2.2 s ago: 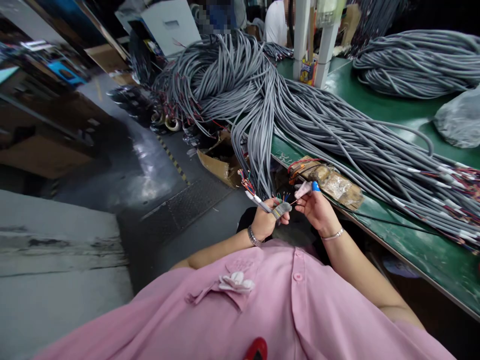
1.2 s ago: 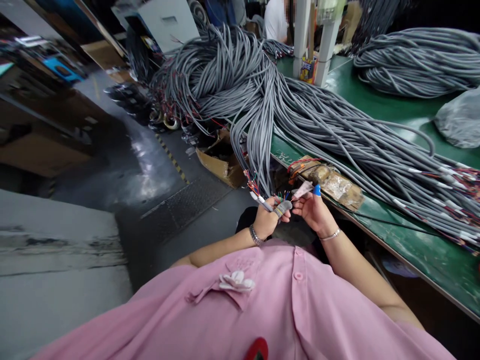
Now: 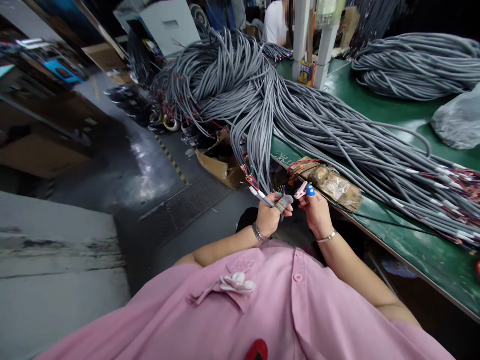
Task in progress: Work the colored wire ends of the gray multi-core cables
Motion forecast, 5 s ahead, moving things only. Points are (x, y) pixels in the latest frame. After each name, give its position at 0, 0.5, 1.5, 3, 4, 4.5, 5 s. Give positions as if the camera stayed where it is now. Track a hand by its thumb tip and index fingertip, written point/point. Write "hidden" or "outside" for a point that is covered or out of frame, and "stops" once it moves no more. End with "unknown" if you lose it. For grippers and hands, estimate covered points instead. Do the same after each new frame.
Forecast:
short gray multi-core cable: (271, 206) (272, 206) (270, 214) (274, 207) (268, 217) (286, 235) (270, 224)
left hand: (290, 197)/(289, 201) (290, 197)/(289, 200) (286, 207)/(284, 213) (292, 200)/(290, 206) (283, 215)/(289, 216) (291, 244)/(290, 238) (256, 223)/(267, 219)
right hand: (311, 188)/(303, 194) (311, 185)/(303, 189) (307, 203)/(301, 204) (314, 185)/(302, 191) (305, 214)/(302, 210) (291, 243)/(288, 237) (307, 224)/(304, 216)

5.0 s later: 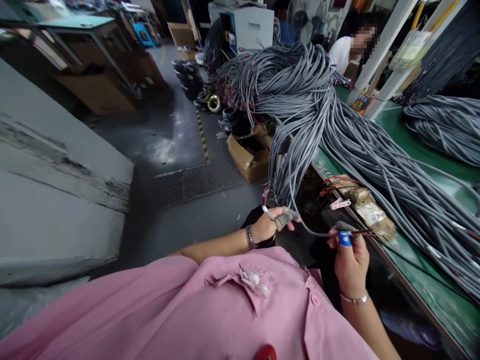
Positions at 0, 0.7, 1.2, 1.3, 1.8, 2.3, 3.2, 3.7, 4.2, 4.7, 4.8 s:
short gray multi-core cable: (301, 224) (307, 231) (308, 230) (302, 230) (289, 210) (292, 218) (297, 221) (296, 219) (294, 214) (298, 220) (298, 220)
right hand: (341, 237)/(339, 229) (317, 241)/(310, 224) (318, 240)/(312, 230) (329, 238)/(322, 231) (315, 231)/(310, 224) (309, 231)/(305, 231) (314, 222)/(313, 222) (316, 218)/(314, 221) (313, 224)/(312, 226) stops

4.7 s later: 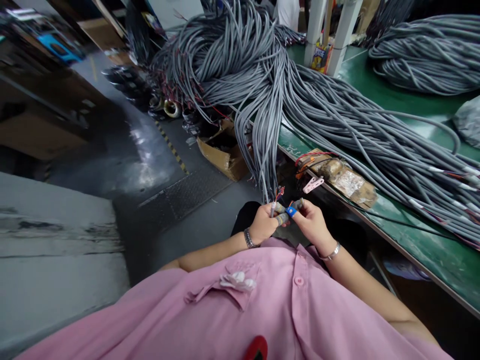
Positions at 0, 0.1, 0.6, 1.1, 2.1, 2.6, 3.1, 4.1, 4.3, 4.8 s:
short gray multi-core cable: (274, 214) (274, 214) (272, 216) (270, 215) (273, 219) (275, 221) (272, 217) (285, 203) (286, 203) (283, 205)
left hand: (292, 217)/(286, 217) (293, 218)/(286, 218) (293, 220)/(289, 225) (289, 212)/(288, 218) (293, 220)/(289, 226) (294, 224)/(288, 230) (288, 219)/(287, 222) (302, 203)/(301, 207) stops
right hand: (289, 210)/(292, 212) (288, 211)/(292, 213) (290, 213)/(289, 215) (293, 209)/(295, 211) (303, 211)/(300, 203) (295, 216)/(296, 207) (307, 203)/(305, 201) (321, 179)/(310, 184) (323, 179)/(308, 184) (323, 181)/(311, 187)

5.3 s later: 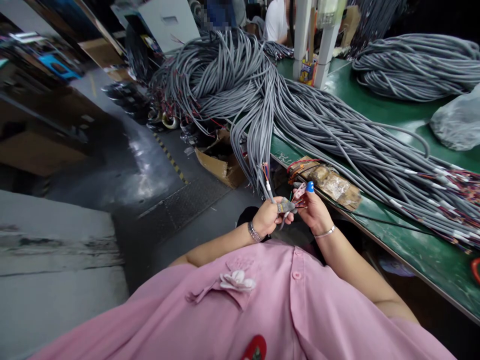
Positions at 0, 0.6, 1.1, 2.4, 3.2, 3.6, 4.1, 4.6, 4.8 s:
short gray multi-core cable: (275, 208) (274, 217) (273, 218) (270, 211) (278, 208) (275, 211) (277, 207) stops
left hand: (292, 206)/(292, 210) (291, 220)/(289, 223) (291, 220)/(289, 222) (289, 211)/(287, 216) (296, 204)/(295, 211) (294, 210)/(291, 216) (295, 203)/(292, 210) (294, 205)/(292, 210) (294, 207)/(291, 211)
right hand: (310, 183)/(299, 190) (295, 208)/(294, 211) (297, 212)/(296, 210) (310, 191)/(299, 197) (313, 185)/(301, 193) (312, 185)/(299, 192) (311, 185)/(300, 189) (311, 185)/(300, 189) (315, 185)/(301, 190)

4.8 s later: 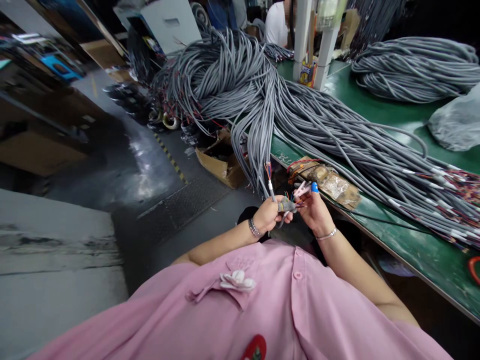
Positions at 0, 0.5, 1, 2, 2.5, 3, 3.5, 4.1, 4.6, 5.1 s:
short gray multi-core cable: (277, 206) (272, 206) (273, 207) (273, 214) (267, 213) (267, 214) (268, 214) (269, 214) (273, 206) (279, 204)
left hand: (293, 206)/(291, 210) (290, 203)/(287, 207) (291, 203)/(290, 208) (292, 213)/(290, 217) (286, 208)/(284, 214) (285, 210)/(284, 215) (285, 210)/(284, 215) (287, 213)/(285, 219) (290, 208)/(289, 211) (295, 207)/(294, 210)
right hand: (315, 184)/(301, 190) (310, 184)/(300, 190) (314, 185)/(298, 193) (294, 209)/(294, 210) (290, 207)/(291, 208) (288, 206)/(290, 208) (288, 208)/(290, 209) (289, 204)/(292, 208) (313, 186)/(300, 192) (312, 184)/(302, 190)

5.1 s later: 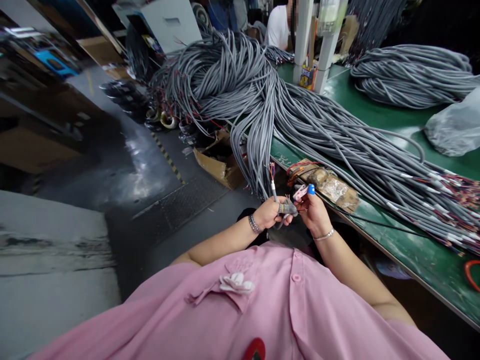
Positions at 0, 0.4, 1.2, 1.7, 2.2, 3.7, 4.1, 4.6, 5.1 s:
short gray multi-core cable: (278, 206) (278, 206) (274, 208) (277, 206) (272, 209) (273, 218) (273, 219) (268, 215) (268, 215)
left hand: (295, 210)/(294, 212) (295, 209)/(293, 212) (291, 209)/(289, 212) (296, 207)/(292, 212) (291, 212)/(288, 216) (290, 220)/(288, 223) (291, 220)/(289, 223) (286, 212)/(284, 217) (287, 215)/(285, 220)
right hand: (312, 186)/(302, 193) (312, 186)/(302, 193) (309, 188)/(301, 192) (309, 188)/(300, 192) (308, 189)/(301, 193) (291, 217)/(290, 213) (290, 214)/(291, 217) (291, 210)/(291, 213) (287, 208)/(288, 211)

